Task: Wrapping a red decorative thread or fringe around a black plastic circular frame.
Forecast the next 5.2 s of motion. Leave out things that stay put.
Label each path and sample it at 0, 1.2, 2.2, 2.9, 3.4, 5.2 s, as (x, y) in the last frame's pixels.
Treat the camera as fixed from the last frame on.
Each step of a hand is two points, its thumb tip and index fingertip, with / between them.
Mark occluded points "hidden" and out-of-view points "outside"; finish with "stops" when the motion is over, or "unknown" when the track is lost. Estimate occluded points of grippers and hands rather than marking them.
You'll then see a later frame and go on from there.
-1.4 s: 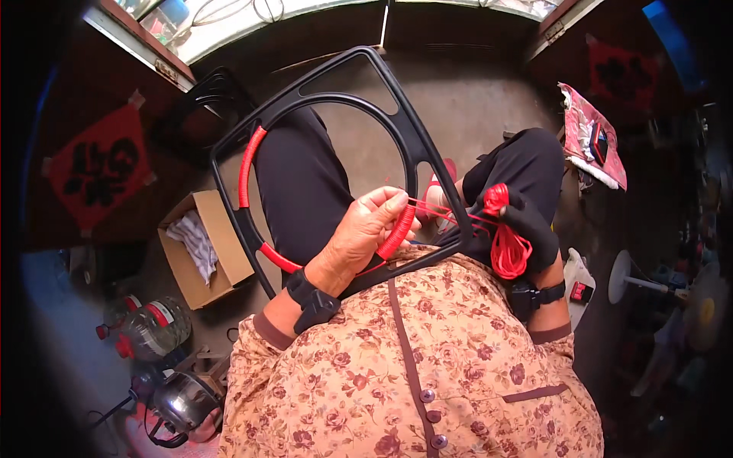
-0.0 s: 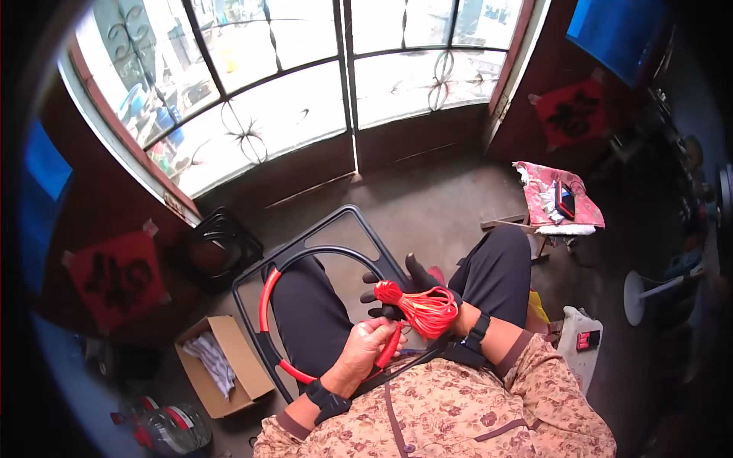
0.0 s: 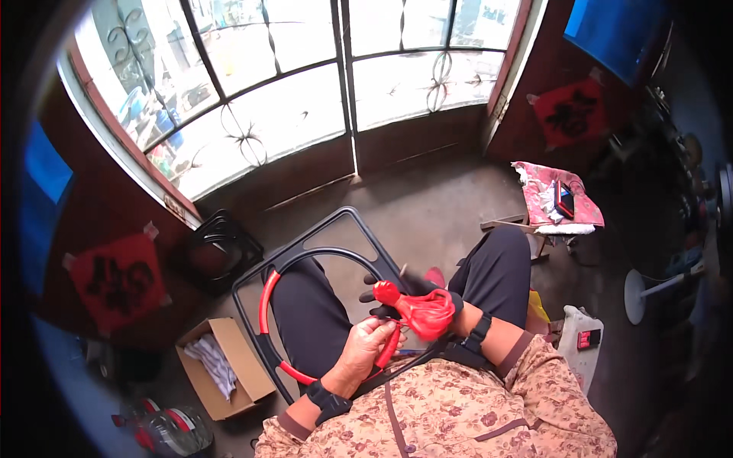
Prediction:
bundle of red thread: (418, 309) (520, 271) (404, 321) (457, 294) (529, 280) (445, 263)
left hand: (390, 322)/(397, 324) (377, 315)/(381, 318) (385, 319)/(391, 318) (387, 313)/(394, 318) stops
right hand: (401, 287)/(373, 287) (526, 247)/(516, 248) (403, 320)/(397, 315) (471, 273)/(454, 280) (536, 263)/(527, 250) (448, 257)/(449, 245)

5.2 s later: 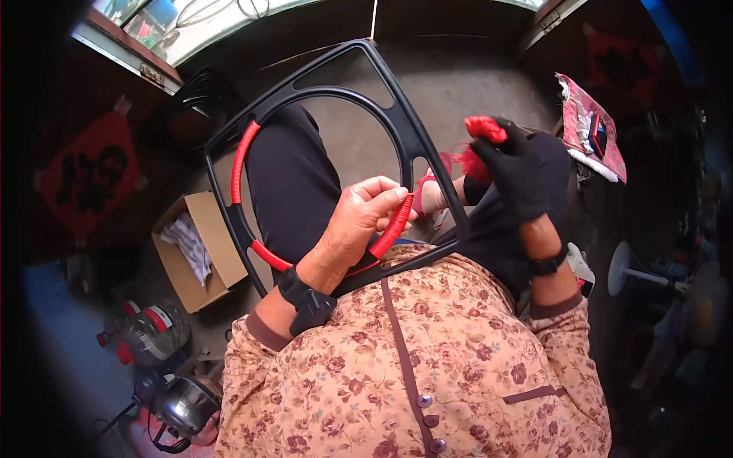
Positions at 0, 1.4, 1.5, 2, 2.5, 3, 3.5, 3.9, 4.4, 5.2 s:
bundle of red thread: (476, 147) (439, 219) (474, 213) (529, 193) (461, 146) (427, 202) (462, 235) (592, 208) (443, 136) (428, 226)
left hand: (401, 187)/(404, 193) (409, 195)/(416, 207) (407, 193)/(413, 204) (398, 181)/(408, 193) (406, 192)/(412, 203) (411, 206)/(417, 207) (400, 192)/(405, 203) (387, 183)/(395, 193) (409, 198)/(412, 205) (403, 197)/(407, 201)
right hand: (483, 140)/(485, 126) (459, 191)/(436, 196) (487, 182)/(461, 182) (567, 179)/(554, 166) (469, 137)/(469, 127) (428, 155)/(393, 144) (465, 217)/(455, 208) (598, 204)/(589, 185) (461, 137)/(462, 120) (430, 220)/(419, 203)

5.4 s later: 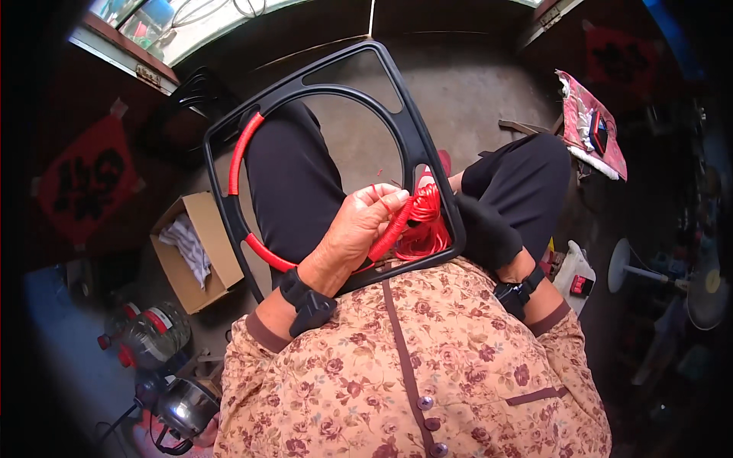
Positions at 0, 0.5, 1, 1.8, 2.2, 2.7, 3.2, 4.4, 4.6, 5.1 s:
bundle of red thread: (424, 226) (570, 202) (465, 136) (434, 224) (454, 227) (493, 187) (427, 185) (438, 224) (510, 216) (528, 216)
left hand: (399, 191)/(403, 195) (391, 184)/(399, 193) (404, 193)/(409, 201) (403, 191)/(407, 199) (403, 191)/(409, 200) (399, 186)/(403, 194) (409, 198)/(420, 199) (402, 192)/(407, 201) (401, 190)/(408, 202) (397, 180)/(414, 192)
right hand: (439, 218)/(421, 200) (588, 178)/(577, 169) (478, 133)/(481, 117) (425, 211)/(414, 195) (465, 209)/(448, 196) (515, 176)/(512, 160) (429, 147)/(392, 147) (442, 232)/(428, 217) (508, 195)/(491, 184) (524, 204)/(522, 187)

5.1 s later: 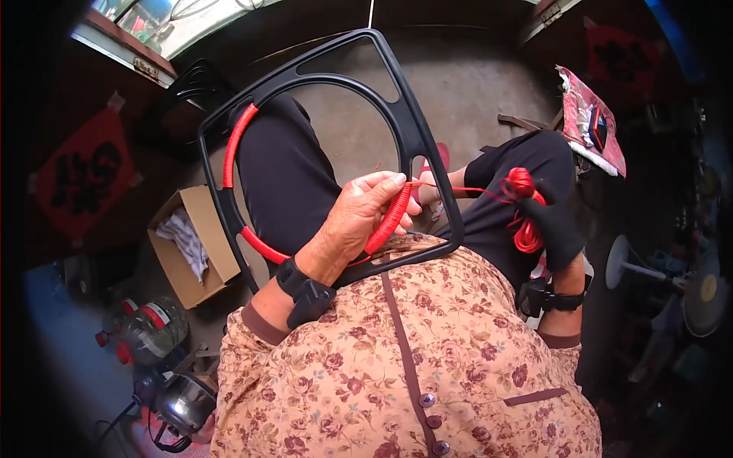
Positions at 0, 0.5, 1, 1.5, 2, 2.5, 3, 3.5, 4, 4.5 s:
black plastic frame with red-wrapped ring: (320, 172) (323, 171) (332, 163) (324, 165) (348, 165) (383, 159) (378, 157) (353, 159) stops
bundle of red thread: (527, 211) (521, 157) (369, 147) (439, 213) (433, 225) (525, 216) (528, 236) (522, 225) (524, 223) (495, 145)
left hand: (396, 172)/(413, 185) (401, 181)/(410, 194) (420, 192)/(429, 200) (415, 183)/(420, 190) (420, 188)/(420, 193) (446, 176)/(442, 190) (445, 192)/(450, 203) (435, 208)/(439, 218) (428, 176)/(433, 184) (438, 187)/(440, 195)
right hand: (523, 199)/(522, 182) (518, 156)/(535, 134) (429, 121)/(411, 118) (477, 159)/(423, 159) (448, 222)/(434, 214) (545, 195)/(517, 178) (543, 222)/(533, 202) (534, 208)/(527, 187) (538, 207)/(537, 186) (505, 146)/(510, 127)

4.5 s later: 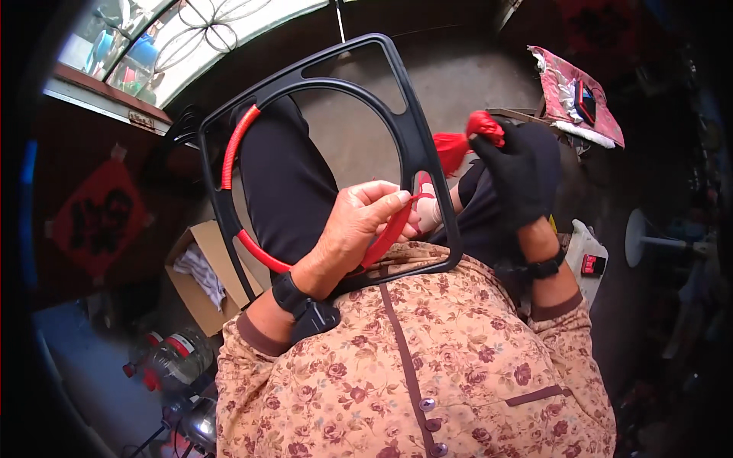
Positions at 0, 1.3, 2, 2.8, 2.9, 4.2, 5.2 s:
black plastic frame with red-wrapped ring: (320, 176) (308, 184) (307, 181) (308, 180) (309, 181) (301, 182) (319, 180)
bundle of red thread: (464, 140) (418, 220) (460, 178) (499, 143) (481, 143) (474, 193) (354, 171)
left hand: (404, 191)/(410, 199) (395, 192)/(398, 198) (391, 188)/(392, 190) (390, 188)/(395, 190) (393, 189)/(397, 191) (380, 185)/(385, 192) (396, 196)/(403, 200)
right hand: (474, 138)/(477, 118) (409, 224)/(399, 208) (474, 159)/(446, 164) (509, 143)/(517, 123) (492, 137)/(499, 117) (494, 167)/(465, 163) (392, 148)/(380, 137)

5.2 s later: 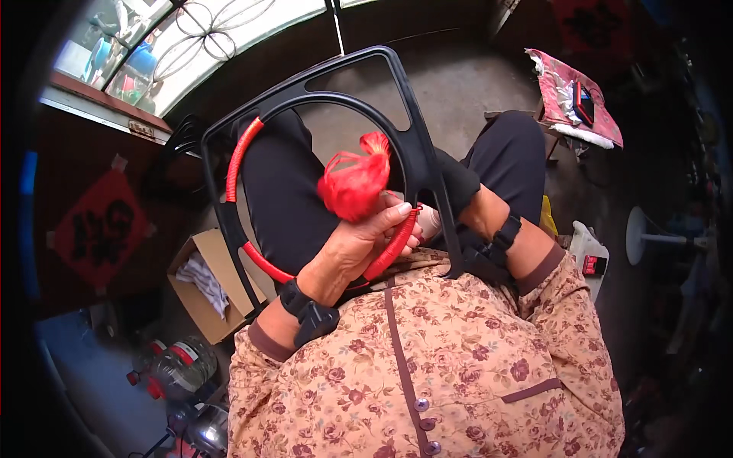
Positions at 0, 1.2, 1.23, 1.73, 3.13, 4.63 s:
black plastic frame with red-wrapped ring: (323, 190) (307, 193) (307, 193) (305, 193) (309, 190) (311, 193)
bundle of red thread: (357, 180) (405, 224) (407, 223) (535, 183) (411, 198) (455, 145)
left hand: (399, 204)/(406, 208) (382, 188)/(386, 193) (382, 188)/(387, 193) (384, 188)/(391, 193) (391, 194)/(395, 195) (392, 196)/(396, 200)
right hand: (394, 157)/(382, 146) (417, 224)/(400, 213) (421, 217)/(404, 205) (556, 156)/(535, 145) (408, 188)/(397, 172) (464, 139)/(465, 125)

